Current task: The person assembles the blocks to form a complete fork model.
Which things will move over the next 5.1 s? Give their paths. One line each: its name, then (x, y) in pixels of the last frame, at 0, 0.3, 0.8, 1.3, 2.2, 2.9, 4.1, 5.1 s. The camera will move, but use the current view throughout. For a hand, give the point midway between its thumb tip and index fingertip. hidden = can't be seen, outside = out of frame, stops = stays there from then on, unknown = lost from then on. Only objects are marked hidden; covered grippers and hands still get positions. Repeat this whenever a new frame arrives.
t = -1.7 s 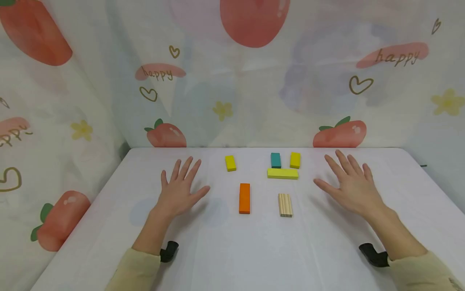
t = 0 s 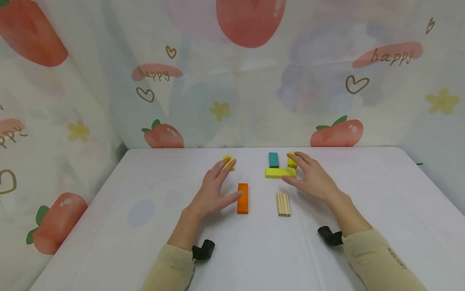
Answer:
long orange block: (243, 198) (243, 198) (243, 198) (243, 198) (243, 198) (246, 197) (257, 194) (265, 193)
long yellow block: (280, 173) (280, 173) (280, 173) (280, 173) (281, 173) (278, 172) (270, 172) (265, 173)
left hand: (246, 176) (249, 182) (252, 193) (252, 201) (251, 203) (255, 202) (266, 198) (274, 197)
right hand: (294, 167) (292, 170) (289, 173) (291, 174) (293, 173) (291, 172) (284, 172) (279, 174)

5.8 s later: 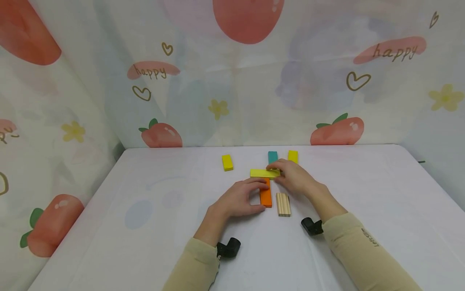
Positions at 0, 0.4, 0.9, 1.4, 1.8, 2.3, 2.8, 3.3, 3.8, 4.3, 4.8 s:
right hand: (279, 174) (283, 173) (283, 174) (283, 174) (283, 174) (283, 174) (284, 172) (289, 173) (291, 181) (291, 197) (288, 206)

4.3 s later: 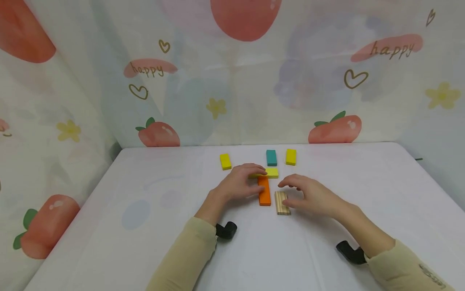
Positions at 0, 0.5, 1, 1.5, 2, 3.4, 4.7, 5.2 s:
striped natural wood block: (283, 203) (283, 203) (283, 203) (283, 203) (281, 203) (268, 220) (268, 219) (267, 216)
right hand: (289, 195) (286, 204) (287, 206) (288, 205) (286, 205) (274, 222) stops

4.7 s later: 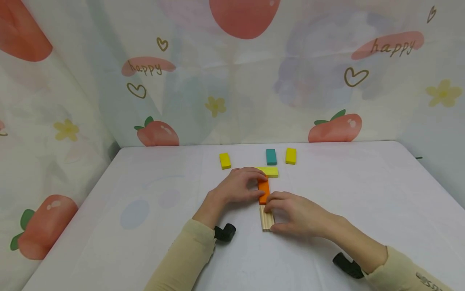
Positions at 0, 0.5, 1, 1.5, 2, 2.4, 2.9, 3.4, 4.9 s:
right hand: (276, 221) (276, 219) (275, 219) (276, 219) (276, 218) (279, 208) (284, 182) (289, 166) (292, 154)

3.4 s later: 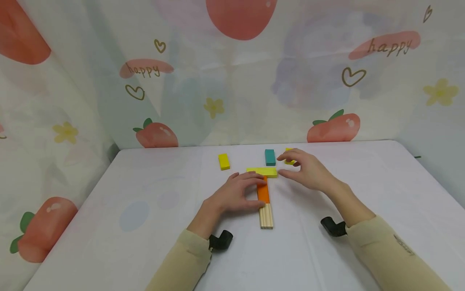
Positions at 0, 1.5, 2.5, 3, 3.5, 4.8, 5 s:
short yellow block: (289, 157) (289, 157) (289, 156) (289, 156) (287, 157) (277, 159) (276, 160)
right hand: (287, 167) (290, 154) (294, 157) (295, 158) (292, 158) (283, 161) (282, 162)

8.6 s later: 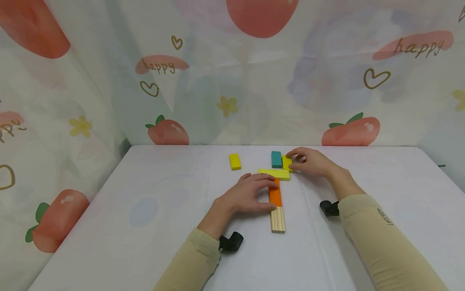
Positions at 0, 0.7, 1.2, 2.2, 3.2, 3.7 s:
right hand: (295, 162) (295, 161) (289, 157) (282, 160) (281, 160) (279, 161)

